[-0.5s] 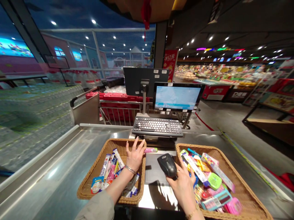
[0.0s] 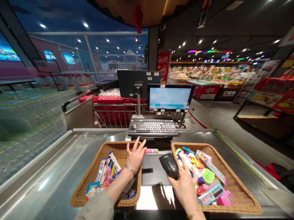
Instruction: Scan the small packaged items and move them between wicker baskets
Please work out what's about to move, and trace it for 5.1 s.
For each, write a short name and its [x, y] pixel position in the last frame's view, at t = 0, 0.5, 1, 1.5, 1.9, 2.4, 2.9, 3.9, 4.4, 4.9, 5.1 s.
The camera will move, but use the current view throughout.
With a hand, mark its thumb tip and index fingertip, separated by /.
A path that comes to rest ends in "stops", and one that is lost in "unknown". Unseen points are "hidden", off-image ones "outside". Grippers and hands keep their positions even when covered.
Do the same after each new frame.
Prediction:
black handheld barcode scanner: [169, 165] [179, 168] [190, 170] [200, 173] [209, 177] [222, 183] [232, 190] [224, 183] [209, 176] [194, 170] [189, 168]
pink candy stick pack with green end: [152, 151] [161, 151] [170, 152] [180, 156] [187, 161] [196, 170] [199, 181] [193, 176] stops
left hand: [146, 150]/[147, 148] [155, 150]/[156, 148] [165, 150]/[166, 148] [176, 153]/[176, 151] [183, 156]/[183, 155] [191, 162]/[190, 161] [198, 171]/[196, 170] [191, 160]/[193, 160] [181, 159]/[182, 157] [169, 157]/[170, 156] [165, 157]/[166, 156]
right hand: [171, 175]/[169, 167] [179, 177]/[178, 172] [190, 178]/[190, 171] [199, 181]/[201, 175] [207, 184]/[209, 177] [218, 189]/[220, 184] [228, 195]/[230, 190] [221, 189]/[222, 184] [204, 181]/[210, 176] [193, 176]/[195, 172] [187, 175]/[189, 171]

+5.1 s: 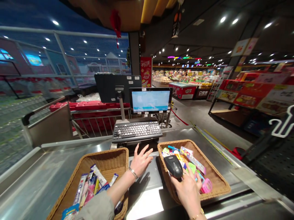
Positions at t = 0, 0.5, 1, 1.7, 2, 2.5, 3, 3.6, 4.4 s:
black handheld barcode scanner: [174, 167] [164, 165] [156, 164] [146, 166] [143, 168] [144, 169] [147, 167] stops
left hand: [151, 160]/[153, 159] [143, 161]/[145, 159] [135, 164]/[137, 160] [121, 169]/[122, 161] [112, 175]/[113, 167] [107, 188]/[105, 179] [113, 198]/[110, 184] [112, 177]/[111, 173] [105, 189]/[104, 182]
right hand: [172, 174]/[173, 169] [164, 173]/[165, 166] [157, 173]/[157, 169] [147, 175]/[147, 170] [144, 176]/[144, 173] [144, 177]/[144, 174] [147, 175]/[148, 171] [149, 174]/[150, 170] [150, 176]/[150, 172]

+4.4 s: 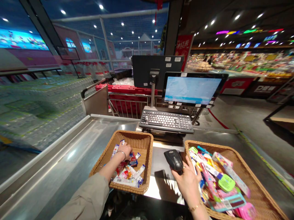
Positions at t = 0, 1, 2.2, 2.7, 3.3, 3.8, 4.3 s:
blue and red candy stick pack: [132, 156] [130, 156] [149, 145] [153, 145] [154, 145] [155, 144] [157, 144]
left hand: [130, 161]/[130, 155] [127, 157]/[129, 155] [144, 146]/[146, 143] [148, 147]/[150, 144] [149, 148]/[151, 144] [150, 147]/[152, 143] [151, 146]/[153, 143]

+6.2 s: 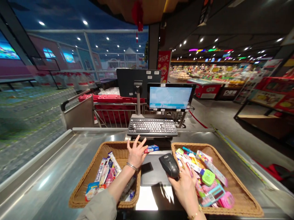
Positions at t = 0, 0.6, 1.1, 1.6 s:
black handheld barcode scanner: [169, 165] [181, 167] [193, 169] [205, 172]
blue and red candy stick pack: [152, 149] [162, 148] [172, 151] [183, 152]
left hand: [147, 151]/[149, 147] [156, 150]/[158, 146] [166, 151]/[168, 148] [177, 153]/[179, 149]
right hand: [171, 175]/[170, 171] [180, 175]/[180, 168] [192, 177]/[191, 172] [203, 180]/[204, 175]

